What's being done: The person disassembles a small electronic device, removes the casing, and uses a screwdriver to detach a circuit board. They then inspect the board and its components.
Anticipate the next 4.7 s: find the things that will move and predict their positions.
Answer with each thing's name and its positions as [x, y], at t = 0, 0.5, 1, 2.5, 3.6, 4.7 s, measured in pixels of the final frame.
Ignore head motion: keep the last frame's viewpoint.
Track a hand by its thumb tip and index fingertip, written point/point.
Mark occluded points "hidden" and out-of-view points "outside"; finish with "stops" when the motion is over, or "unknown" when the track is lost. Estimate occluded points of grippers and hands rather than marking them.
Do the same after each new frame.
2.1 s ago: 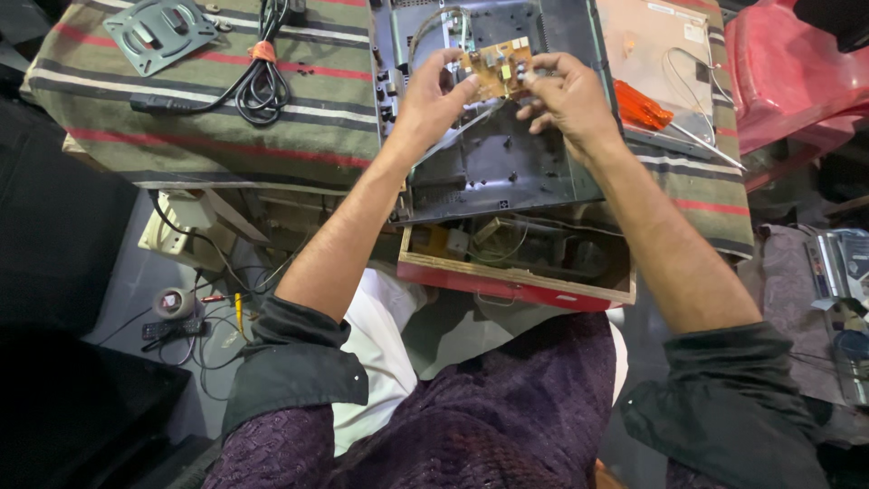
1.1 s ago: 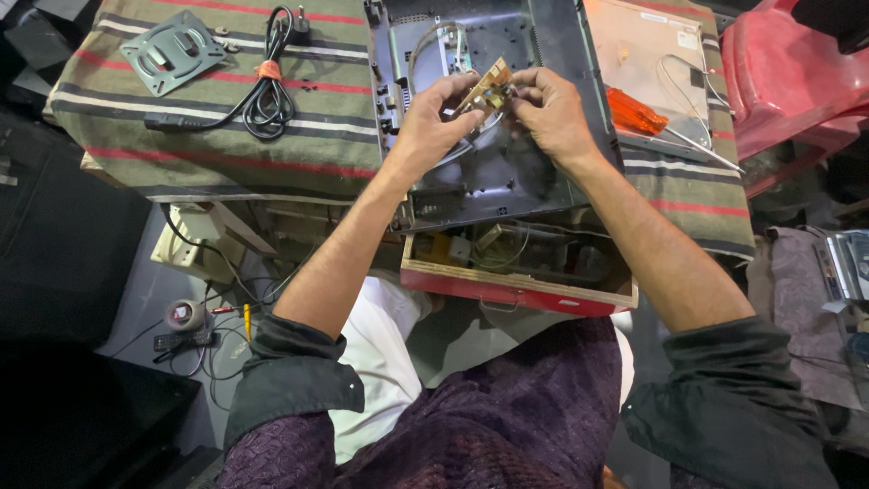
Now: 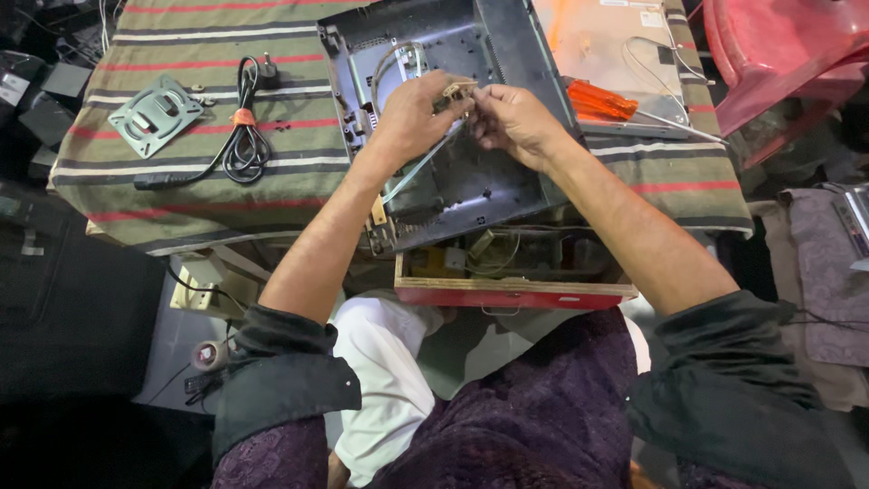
small circuit board: [458, 92] [461, 90] [465, 85] [460, 104] [487, 95] [346, 104]
left hand: [468, 105]/[468, 81] [471, 101]/[480, 78] [473, 91]/[473, 68] [435, 44]/[475, 31] [476, 123]/[468, 87] [332, 130]/[316, 110]
right hand: [478, 91]/[474, 108] [483, 90]/[482, 103] [481, 80]/[479, 88] [500, 64]/[482, 71] [529, 74]/[524, 82] [456, 139]/[457, 136]

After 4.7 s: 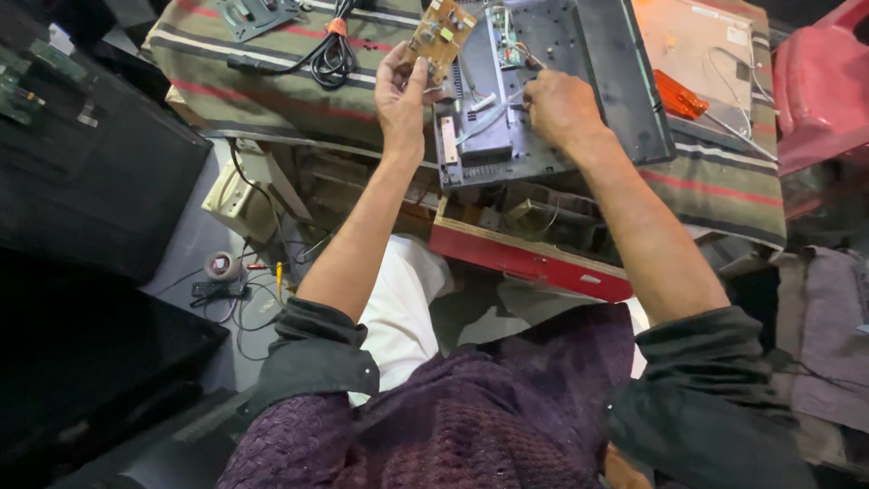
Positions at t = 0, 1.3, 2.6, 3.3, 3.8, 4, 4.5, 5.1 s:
small circuit board: [440, 35] [456, 19] [474, 55] [478, 52] [449, 56] [413, 51] [457, 69] [539, 101]
black plastic monitor casing: [546, 79] [546, 79] [546, 79] [546, 79] [552, 57] [546, 26] outside [522, 10]
left hand: [421, 55]/[410, 34] [449, 51]/[426, 30] [468, 87]/[458, 53] [448, 75]/[445, 53] [417, 66]/[423, 57] [381, 69]/[387, 59] [418, 86]/[422, 70] [501, 103]/[506, 87]
right hand: [527, 100]/[528, 98] [567, 92]/[574, 88] [494, 70]/[495, 46] [624, 93]/[627, 104] [586, 136]/[576, 134] [563, 109]/[560, 107] [521, 31]/[508, 37] [596, 99]/[568, 107]

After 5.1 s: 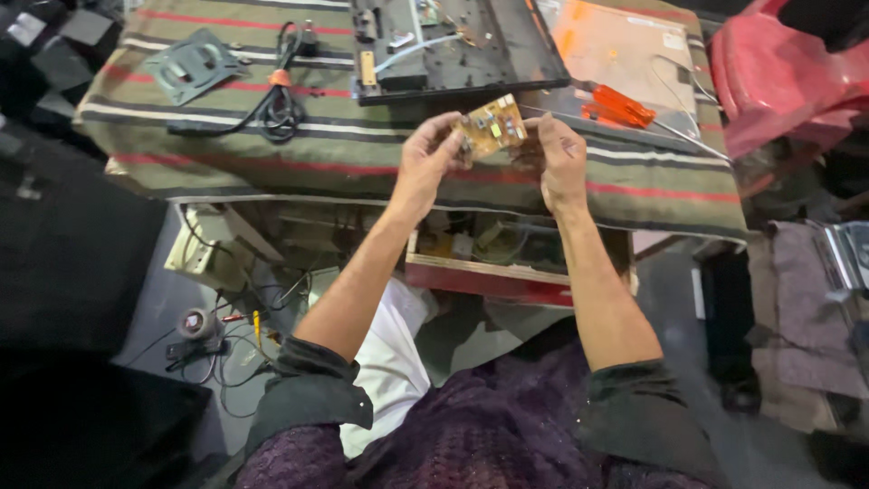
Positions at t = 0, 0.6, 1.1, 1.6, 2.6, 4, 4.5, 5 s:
small circuit board: [493, 128] [523, 123] [520, 128] [519, 135] [524, 133] [527, 123] [520, 131] [354, 201]
left hand: [456, 135]/[459, 116] [490, 126]/[494, 107] [496, 133]/[496, 113] [489, 116]/[495, 122] [507, 106]/[504, 120] unknown
right hand: [548, 121]/[523, 130] [556, 133]/[548, 133] [552, 122]/[548, 132] [557, 125]/[546, 123] [559, 110]/[542, 128] [527, 128]/[518, 124] [523, 130]/[515, 124] [357, 185]/[361, 167]

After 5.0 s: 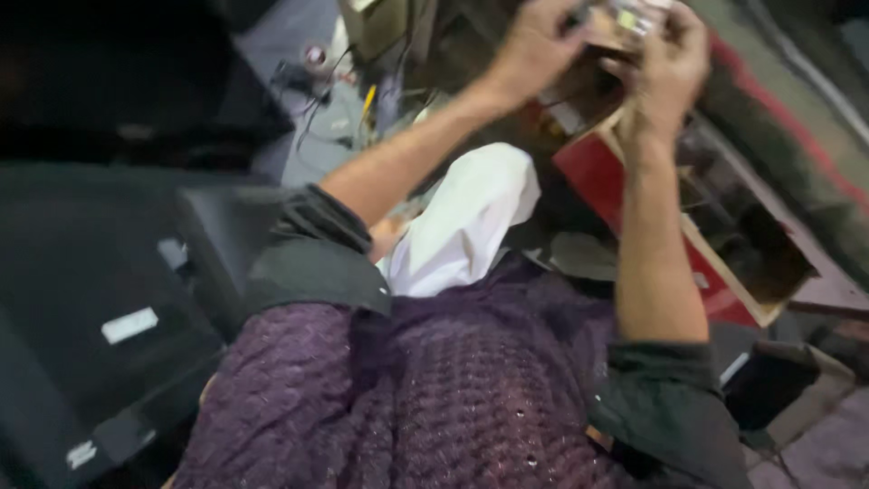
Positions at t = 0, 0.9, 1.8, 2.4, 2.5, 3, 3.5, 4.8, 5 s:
small circuit board: [625, 20] [394, 104] [399, 98] [485, 46] [498, 31] hidden hidden hidden hidden
yellow plug with cord: hidden [388, 137] [383, 121] [394, 17] outside outside outside outside outside
left hand: [600, 24]/outside [384, 117]/[383, 114] [391, 126]/[388, 115] [410, 27]/outside outside outside outside outside outside
right hand: [656, 0]/outside [388, 94]/[393, 79] [397, 89]/[400, 71] outside outside outside outside outside outside

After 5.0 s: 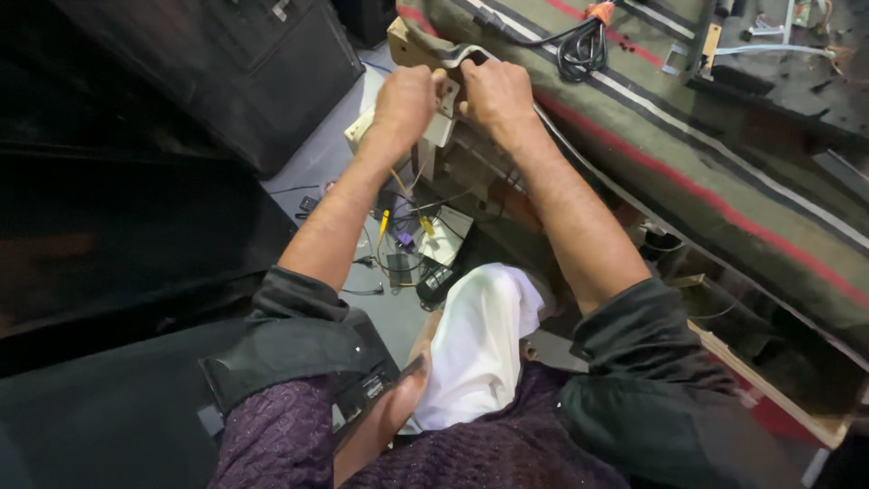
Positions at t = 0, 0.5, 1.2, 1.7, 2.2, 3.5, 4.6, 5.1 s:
small circuit board: hidden hidden [796, 232] [840, 215] [821, 215] [832, 214] stops
left hand: [448, 66]/[432, 84] [461, 69]/[449, 75] [769, 254]/[800, 189] [804, 237]/[841, 178] [793, 240]/[816, 190] [797, 243]/[825, 182] [790, 234]/[854, 194] [792, 242]/[840, 189]
right hand: [457, 103]/[465, 71] [468, 119]/[488, 70] [857, 232]/[830, 226] outside outside/[861, 205] [861, 237]/outside [848, 238]/outside [854, 235]/[866, 206]

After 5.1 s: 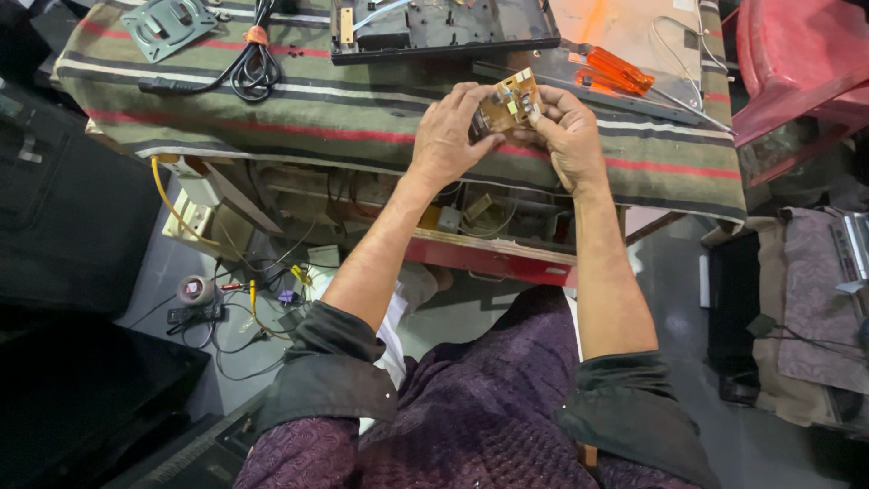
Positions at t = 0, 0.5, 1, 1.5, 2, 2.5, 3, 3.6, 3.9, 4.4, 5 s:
small circuit board: [505, 106] [507, 106] [535, 92] [522, 103] [520, 102] [518, 104] [519, 104] [510, 101] [496, 103] [507, 106] [531, 112]
left hand: [500, 140]/[492, 87] [500, 138]/[493, 88] [512, 101]/[527, 100] [503, 84]/[520, 75] [506, 76]/[523, 81] [507, 77]/[522, 82] [504, 78]/[519, 82] [493, 75]/[503, 78] [474, 78]/[483, 81] [483, 87]/[495, 86] [511, 95]/[522, 93]
right hand: [533, 113]/[529, 89] [535, 109]/[529, 91] [545, 99]/[540, 86] [540, 100]/[534, 92] [539, 102]/[533, 95] [539, 102]/[532, 97] [538, 102]/[532, 97] [526, 102]/[522, 97] [513, 105]/[510, 106] [526, 105]/[523, 108] [553, 102]/[548, 102]

